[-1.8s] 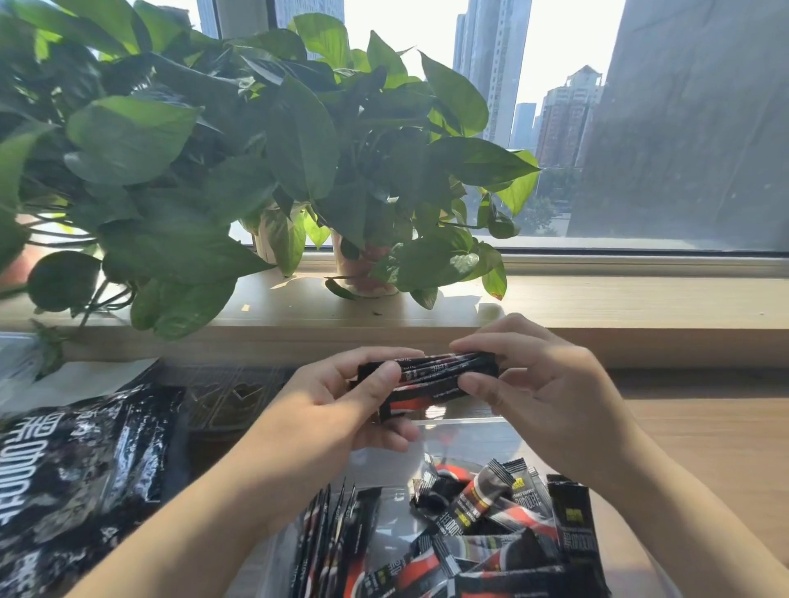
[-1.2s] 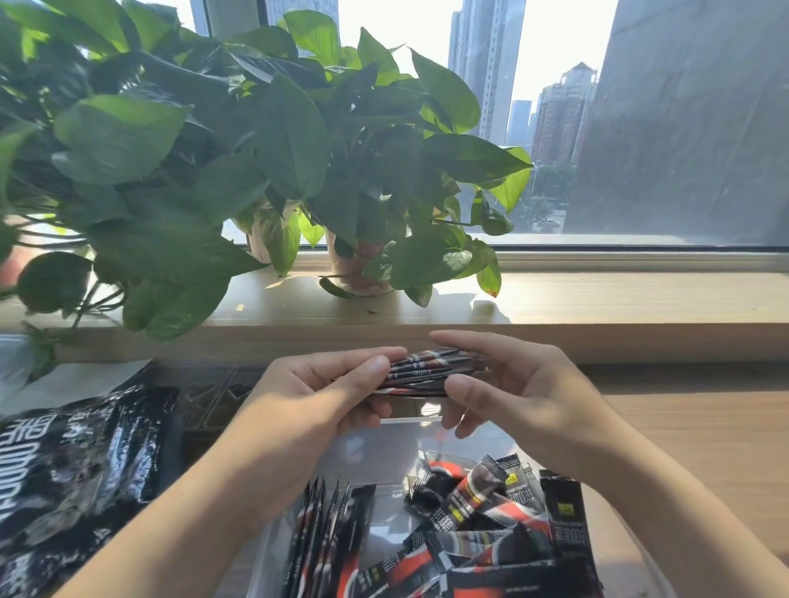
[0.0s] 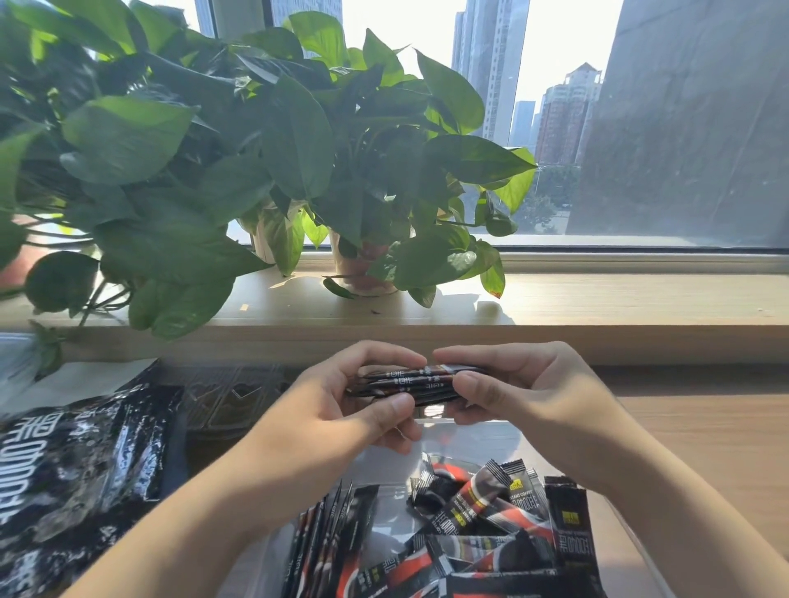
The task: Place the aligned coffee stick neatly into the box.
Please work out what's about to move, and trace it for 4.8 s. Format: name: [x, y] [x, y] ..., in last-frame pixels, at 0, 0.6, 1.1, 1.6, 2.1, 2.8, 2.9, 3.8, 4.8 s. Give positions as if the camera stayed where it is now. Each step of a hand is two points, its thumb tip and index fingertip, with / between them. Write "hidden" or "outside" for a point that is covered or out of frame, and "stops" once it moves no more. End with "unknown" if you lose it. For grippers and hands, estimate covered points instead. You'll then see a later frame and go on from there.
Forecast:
bundle of black and red coffee sticks: [415, 383] [415, 389] [411, 376] [436, 403] [435, 388] [429, 397] [431, 398] [422, 395] [456, 445]
left hand: [411, 401]/[428, 368] [406, 388]/[421, 378] [395, 376]/[409, 349] [404, 398]/[433, 384] [412, 428]/[419, 360] [409, 424]/[427, 375] [417, 424]/[432, 370] [404, 410]/[414, 373] [355, 394]/[369, 324]
right hand: [465, 381]/[441, 357] [452, 376]/[427, 362] [468, 374]/[445, 345] [441, 420]/[431, 368] [443, 410]/[432, 367] [431, 421]/[408, 361] [439, 425]/[424, 370] [441, 413]/[437, 384] [461, 467]/[476, 464]

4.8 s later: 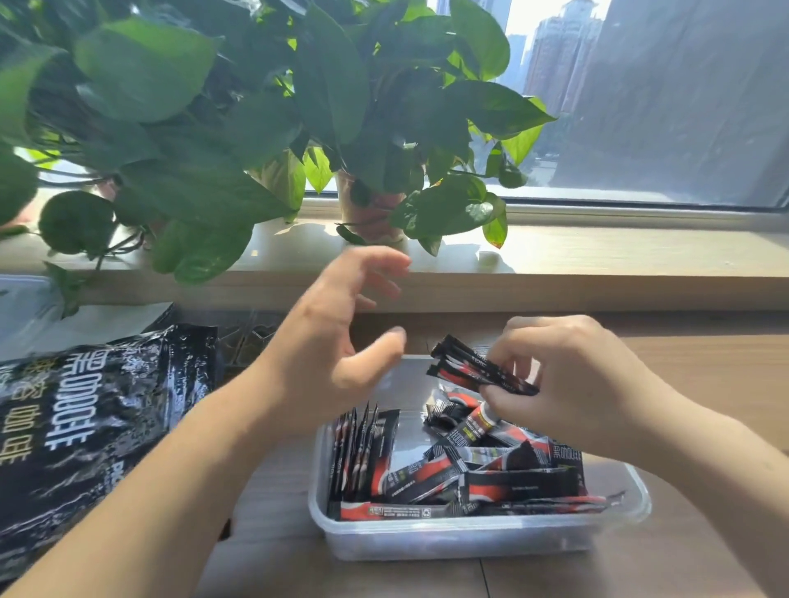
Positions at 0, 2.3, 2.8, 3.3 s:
bundle of black and red coffee sticks: [483, 371] [389, 432] [385, 451] [381, 435]
left hand: [400, 330]/[410, 269] [353, 435]/[363, 447] [357, 439]/[346, 464] [363, 436]/[341, 470]
right hand: [490, 387]/[498, 387] [387, 429]/[419, 431] [376, 435]/[392, 437] [369, 453]/[384, 427]

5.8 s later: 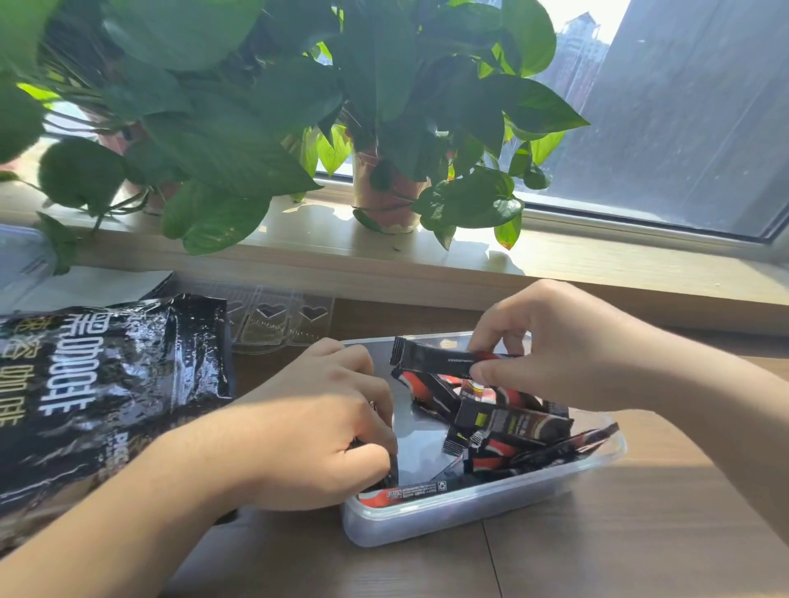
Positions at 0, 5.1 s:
right hand: [467, 366]/[473, 367] [487, 437]/[476, 407]

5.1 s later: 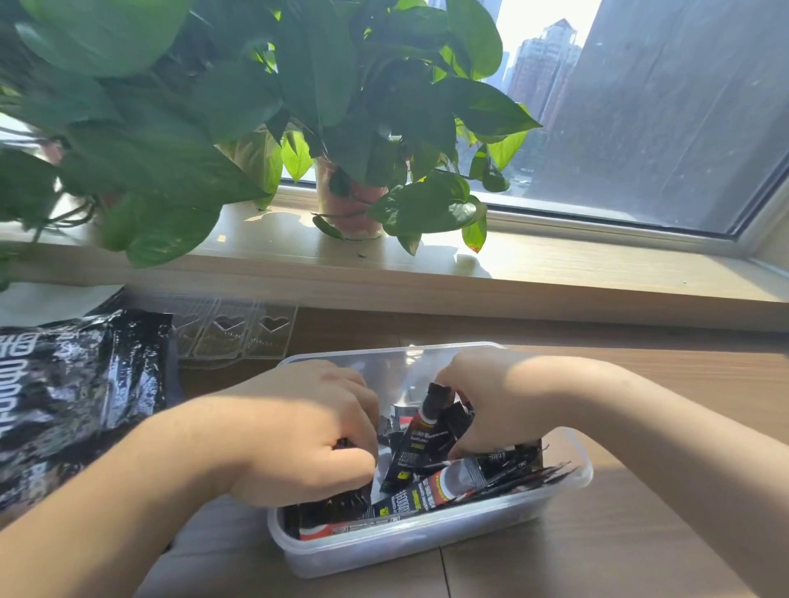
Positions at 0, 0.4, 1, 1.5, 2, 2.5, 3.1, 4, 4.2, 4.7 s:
bunch of black and red coffee sticks: [438, 425] [436, 417] [463, 327] [463, 334] [433, 349] [441, 345] [427, 348] [441, 333] [442, 334] [444, 320]
right hand: [443, 447]/[436, 416] [445, 432]/[446, 415] [453, 335]/[452, 315] [456, 341]/[451, 329] [422, 349]/[411, 342] [440, 341]/[435, 336] [444, 367]/[442, 357] [487, 307]/[475, 265] [486, 301]/[475, 278] [506, 291]/[490, 274]

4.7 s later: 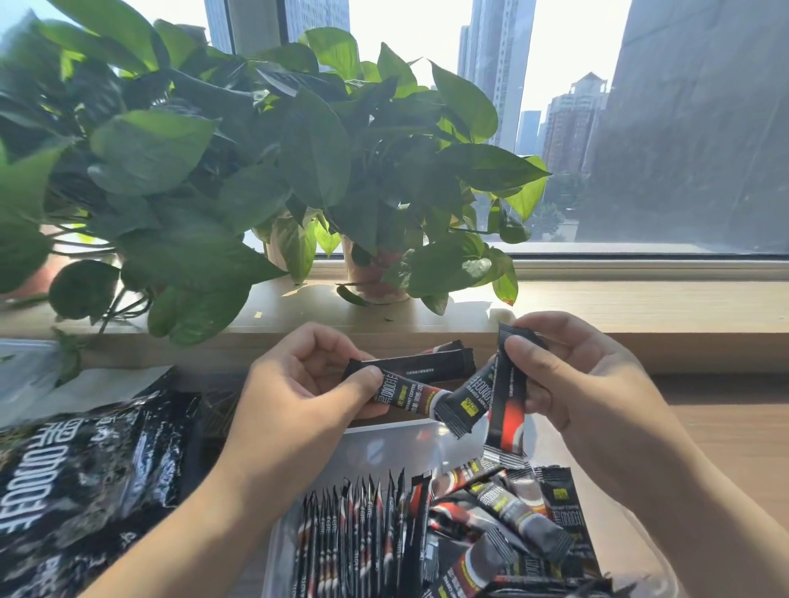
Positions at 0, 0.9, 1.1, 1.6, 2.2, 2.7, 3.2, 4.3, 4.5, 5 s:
bunch of black and red coffee sticks: [454, 388] [435, 400] [438, 405] [426, 414] [423, 400] [423, 386] [436, 364] [418, 403] [429, 411] [439, 418]
left hand: [378, 373]/[366, 370] [382, 371]/[412, 359] [390, 374]/[434, 360] [444, 453]/[434, 367] [437, 425]/[411, 369] [408, 396]/[399, 358] [374, 373]/[398, 357] [406, 385]/[414, 385] [412, 391]/[420, 365] [433, 416]/[445, 396]
right hand: [515, 353]/[505, 332] [470, 391]/[471, 364] [469, 400]/[460, 368] [453, 406]/[469, 400] [450, 419]/[442, 362] [472, 394]/[455, 359] [514, 371]/[495, 346] [459, 413]/[443, 367] [440, 460]/[424, 362] [445, 443]/[422, 364]

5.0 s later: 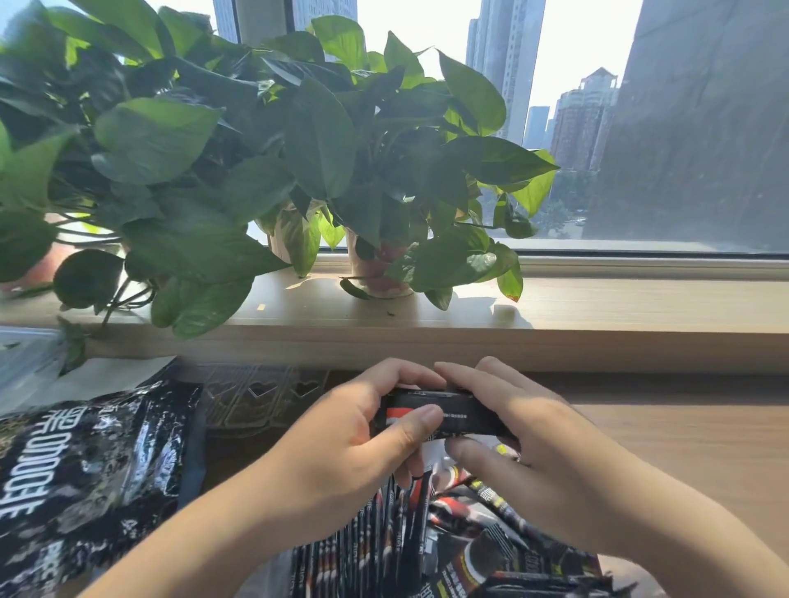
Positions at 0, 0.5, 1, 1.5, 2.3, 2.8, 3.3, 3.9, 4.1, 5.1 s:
bunch of black and red coffee sticks: [441, 413] [438, 399] [438, 396] [430, 410] [433, 417] [433, 423] [437, 425] [441, 429] [441, 417] [451, 411]
left hand: [435, 411]/[448, 391] [422, 401]/[439, 378] [423, 400]/[444, 375] [444, 437]/[447, 383] [439, 435]/[446, 374] [443, 440]/[446, 396] [451, 440]/[455, 394] [440, 429]/[462, 409] [430, 418]/[454, 384] [430, 425]/[445, 387]
right hand: [447, 438]/[425, 358] [474, 414]/[442, 372] [464, 411]/[438, 366] [464, 409]/[436, 390] [457, 401]/[426, 386] [451, 456]/[438, 391] [450, 444]/[438, 407] [460, 435]/[449, 415] [462, 432]/[458, 407] [475, 431]/[459, 414]

